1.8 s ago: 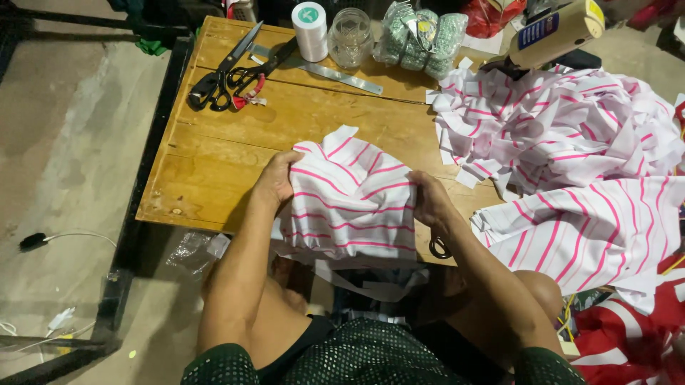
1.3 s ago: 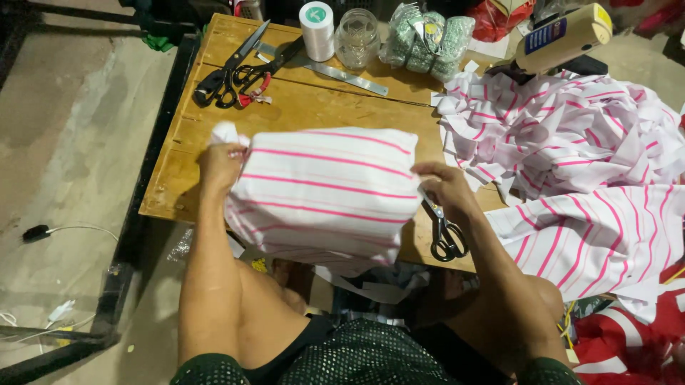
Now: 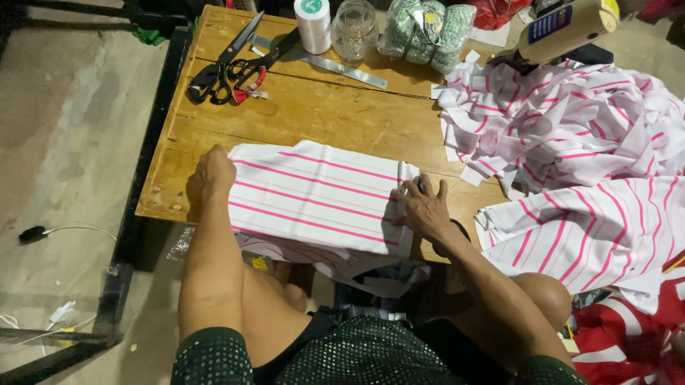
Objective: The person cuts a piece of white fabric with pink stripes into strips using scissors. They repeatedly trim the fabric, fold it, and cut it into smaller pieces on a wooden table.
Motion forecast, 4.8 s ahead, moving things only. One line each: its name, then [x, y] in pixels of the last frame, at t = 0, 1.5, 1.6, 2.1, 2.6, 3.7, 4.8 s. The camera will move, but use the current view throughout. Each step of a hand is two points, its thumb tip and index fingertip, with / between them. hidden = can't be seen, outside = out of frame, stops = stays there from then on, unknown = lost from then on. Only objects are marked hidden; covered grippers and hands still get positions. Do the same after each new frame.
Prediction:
white fabric piece with pink stripes: [319, 201] [304, 198] [306, 198] [307, 196] [306, 197] [298, 188] [298, 192]
black-handled scissors: [449, 229] [449, 229] [449, 229] [444, 213] [443, 216] stops
left hand: [227, 164]/[221, 156] [377, 221]/[353, 189] [378, 221]/[354, 189] [377, 220]/[354, 188] [373, 218]/[349, 189] [252, 175]/[227, 162] [394, 228]/[388, 196]
right hand: [396, 224]/[395, 193] [399, 230]/[397, 195] [410, 227]/[411, 199] [439, 244]/[447, 223] [407, 236]/[405, 212] [394, 247]/[386, 212] [445, 244]/[454, 228]

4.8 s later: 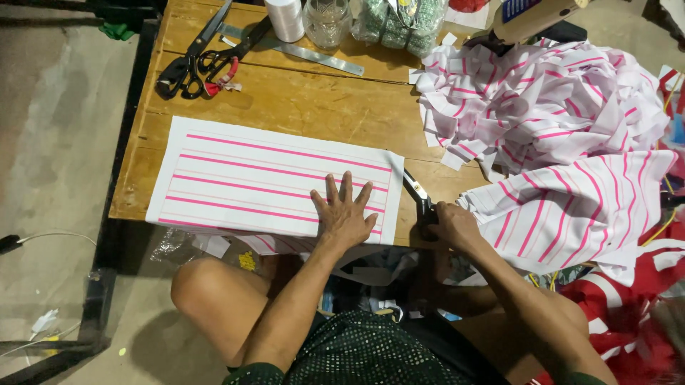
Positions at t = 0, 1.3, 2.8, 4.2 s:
black-handled scissors: [424, 203] [447, 175] [438, 173] [418, 167]
right hand: [430, 228]/[438, 213] [460, 190]/[472, 189] [457, 188]/[463, 190] [435, 182]/[445, 183]

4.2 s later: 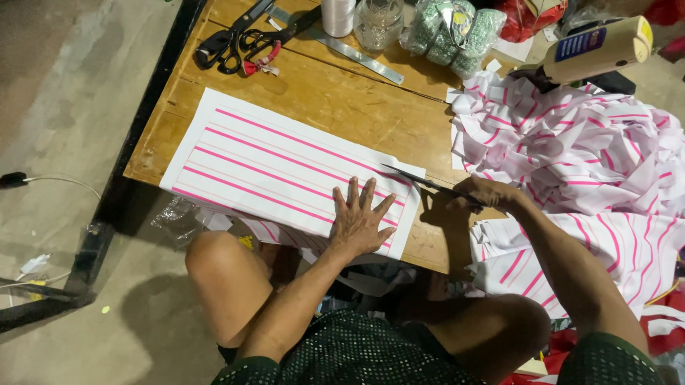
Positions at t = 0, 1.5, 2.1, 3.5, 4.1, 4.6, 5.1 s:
black-handled scissors: [437, 187] [411, 177] [396, 171] [373, 163] [357, 154] [345, 150] [337, 148]
left hand: [395, 229]/[393, 196] [393, 231]/[392, 197] [393, 232]/[387, 206] [389, 235]/[385, 211] [388, 236]/[389, 208] [386, 236]/[385, 212] [386, 238]/[388, 204]
right hand: [450, 206]/[460, 208] [429, 193]/[435, 197] [410, 189]/[419, 192] [384, 174]/[394, 178] [371, 171]/[380, 172] [354, 167]/[370, 169] [351, 165]/[366, 166]

